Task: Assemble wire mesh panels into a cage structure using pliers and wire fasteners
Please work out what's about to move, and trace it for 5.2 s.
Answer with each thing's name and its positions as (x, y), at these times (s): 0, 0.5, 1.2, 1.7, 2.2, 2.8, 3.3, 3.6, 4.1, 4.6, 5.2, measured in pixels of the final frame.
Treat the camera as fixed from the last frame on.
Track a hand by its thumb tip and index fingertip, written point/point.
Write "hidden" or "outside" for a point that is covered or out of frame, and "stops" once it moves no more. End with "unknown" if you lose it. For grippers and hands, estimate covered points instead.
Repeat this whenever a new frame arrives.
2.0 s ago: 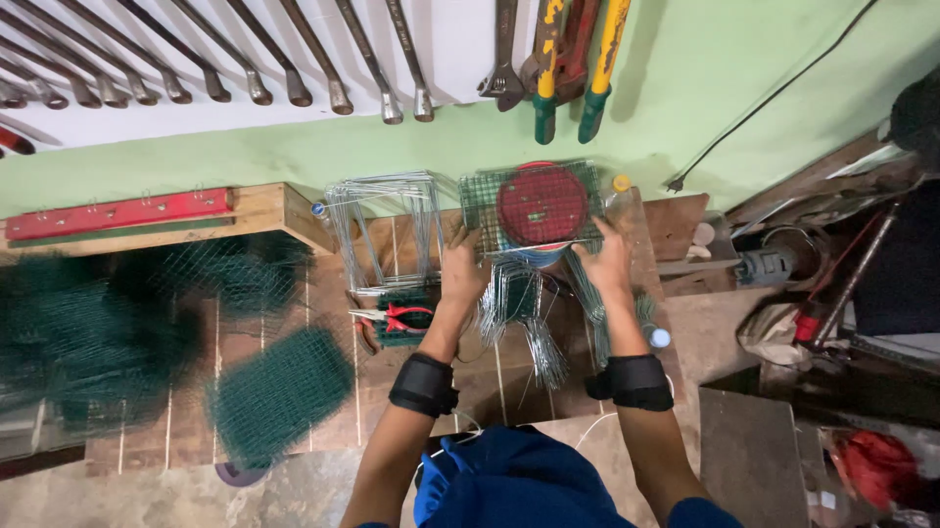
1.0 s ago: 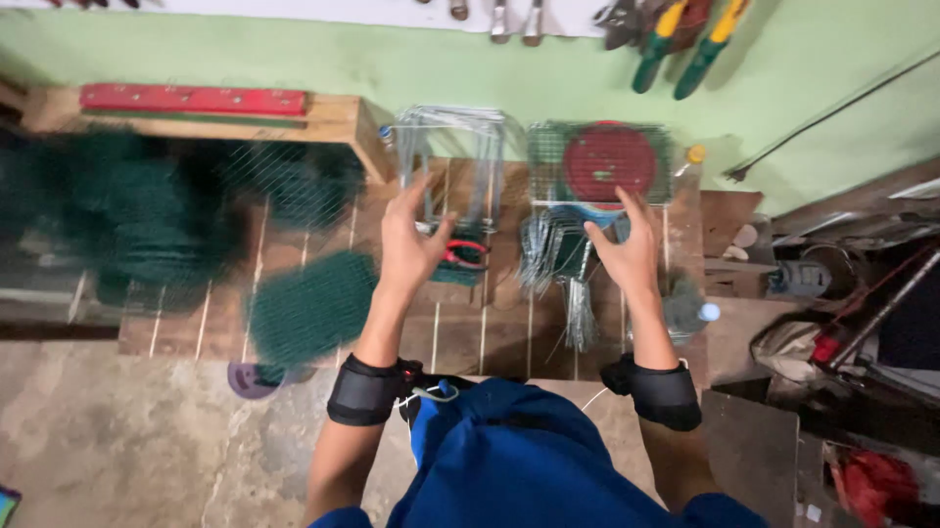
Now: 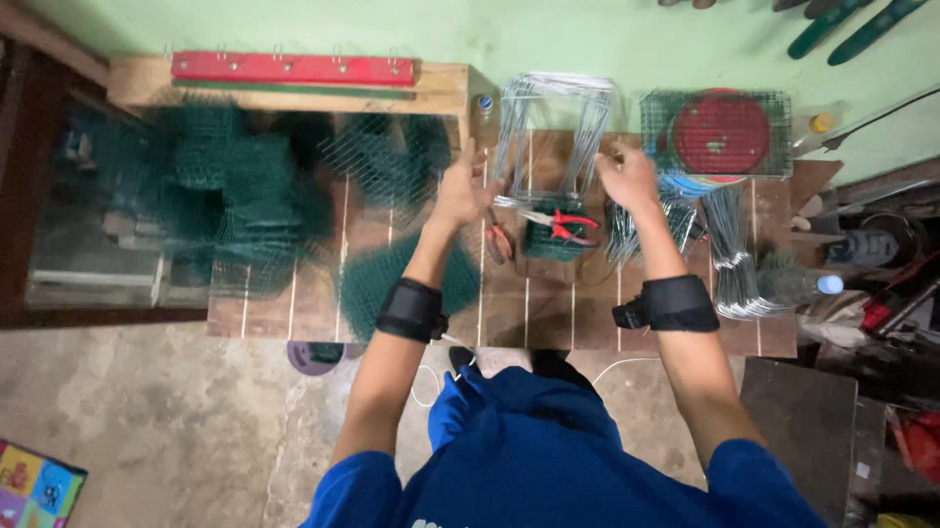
bunch of silver rectangular wire frames: hidden hidden (538, 186) (543, 193) (539, 202) (541, 190) (539, 179) (542, 164) (521, 172) (530, 180) (521, 202)
left hand: (502, 183)/(472, 138) (507, 184)/(491, 154) (518, 199)/(495, 163) (519, 213)/(499, 175) (512, 173)/(507, 172) (518, 152)/(519, 148) (523, 121)/(525, 115) (525, 94)/(528, 95) (486, 96)/(490, 86) (496, 110)/(499, 97) (508, 149)/(498, 115)
right hand: (597, 155)/(614, 143) (580, 171)/(590, 151) (578, 179)/(587, 167) (586, 182)/(589, 177) (591, 193)/(594, 189) (584, 205)/(587, 196) (576, 202)/(584, 169) (577, 199)/(582, 174) (571, 189)/(576, 165) (563, 210)/(577, 175) (586, 185)/(583, 188)

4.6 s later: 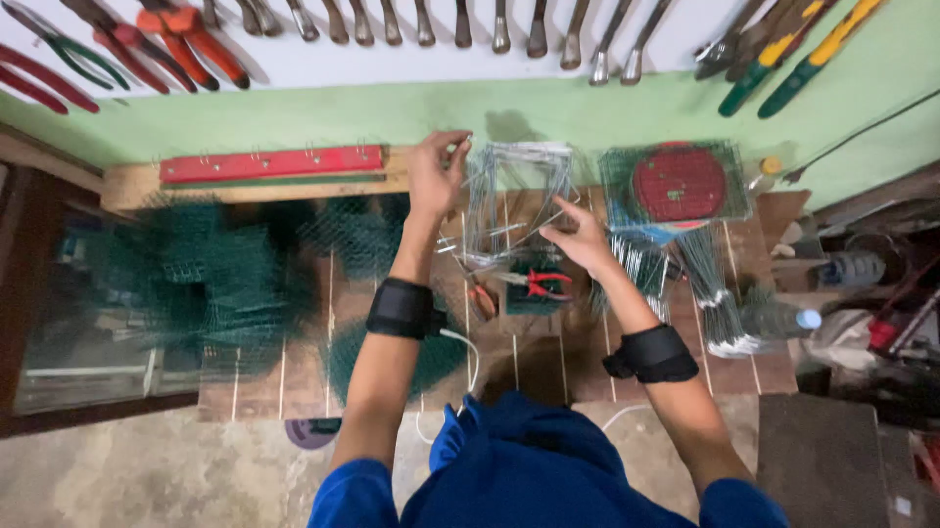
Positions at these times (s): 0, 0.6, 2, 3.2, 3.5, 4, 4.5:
bunch of silver rectangular wire frames: (507, 205) (501, 227) (516, 224) (515, 229) (517, 229) (512, 233) (510, 236)
left hand: (467, 143)/(469, 132) (483, 178)/(471, 149) (474, 239)/(458, 239) (478, 214)/(466, 200) (482, 244)/(471, 211) (476, 238)/(466, 218) (487, 238)/(466, 230)
right hand: (542, 232)/(552, 198) (562, 207)/(560, 210) (573, 213)/(569, 210) (582, 201)/(572, 198) (583, 191)/(576, 183) (555, 230)/(549, 204) (542, 239)/(543, 223)

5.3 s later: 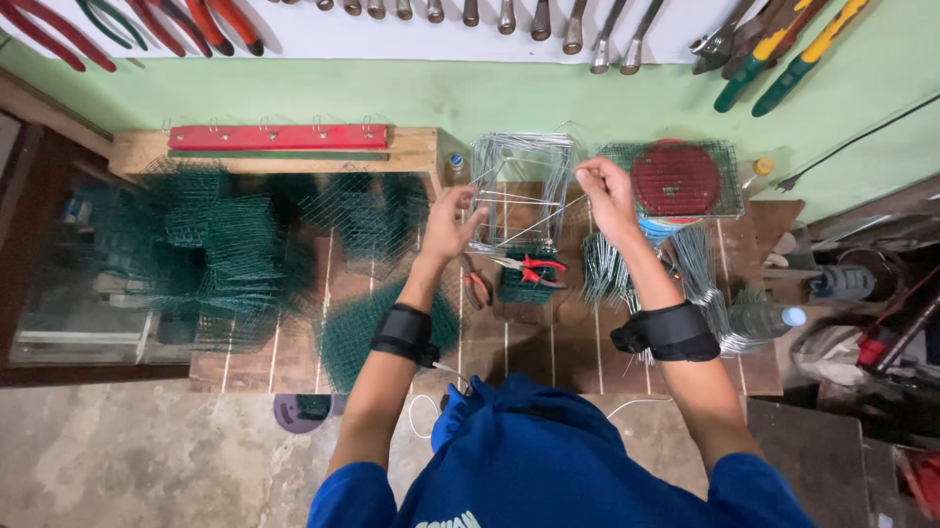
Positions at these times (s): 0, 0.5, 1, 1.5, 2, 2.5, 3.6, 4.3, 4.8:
bunch of silver rectangular wire frames: (526, 208) (530, 210) (531, 207) (535, 203) (539, 199) (528, 208) (556, 194) (552, 171) (540, 167)
left hand: (487, 211)/(475, 191) (479, 220)/(468, 195) (493, 193)/(493, 181) (495, 212)/(488, 192) (495, 230)/(486, 194) (487, 217)/(483, 195) (489, 220)/(487, 193) (471, 179)/(484, 159) (479, 172)/(507, 141)
right hand: (580, 173)/(577, 174) (599, 195)/(596, 198) (579, 206)/(573, 205) (591, 179)/(592, 177) (608, 173)/(608, 170) (569, 220)/(591, 229) (650, 169)/(658, 192) (651, 171)/(639, 185) (620, 183)/(620, 193)

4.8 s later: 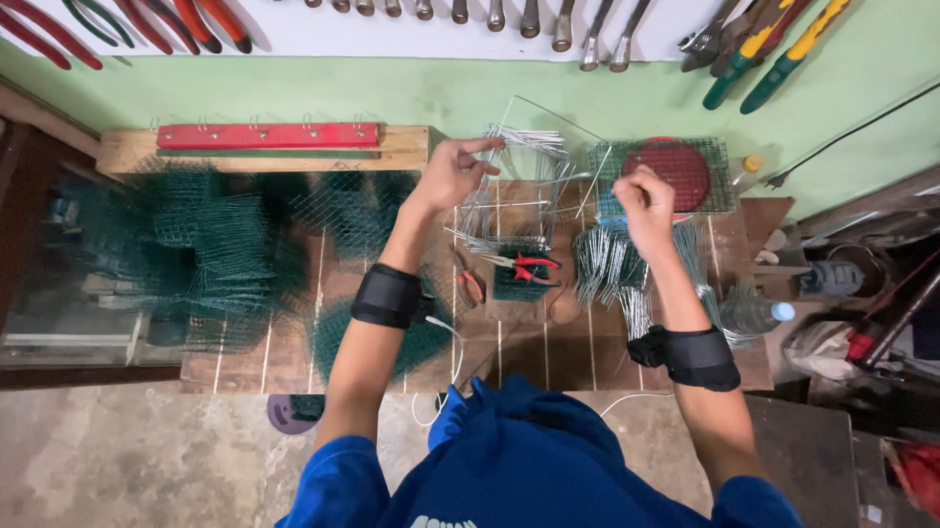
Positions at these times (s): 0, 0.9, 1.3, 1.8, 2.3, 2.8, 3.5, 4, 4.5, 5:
bunch of silver rectangular wire frames: (536, 169) (510, 124) (489, 160) (496, 162) (490, 177) (499, 168) (507, 173) (503, 180) (498, 182) (495, 172)
left hand: (476, 174)/(503, 142) (427, 96)/(456, 88) (421, 145)/(436, 130) (448, 171)/(424, 135) (474, 166)/(403, 170) (474, 195)/(416, 151) (469, 205)/(455, 165) (467, 223)/(460, 184) (455, 212)/(451, 179) (450, 207)/(453, 182)
right hand: (615, 185)/(616, 194) (551, 186)/(562, 174) (550, 185)/(542, 181) (570, 179)/(557, 176) (551, 210)/(553, 189) (561, 202)/(559, 189) (565, 201)/(558, 200) (563, 205)/(557, 206) (551, 215)/(548, 207) (553, 209)/(560, 198)

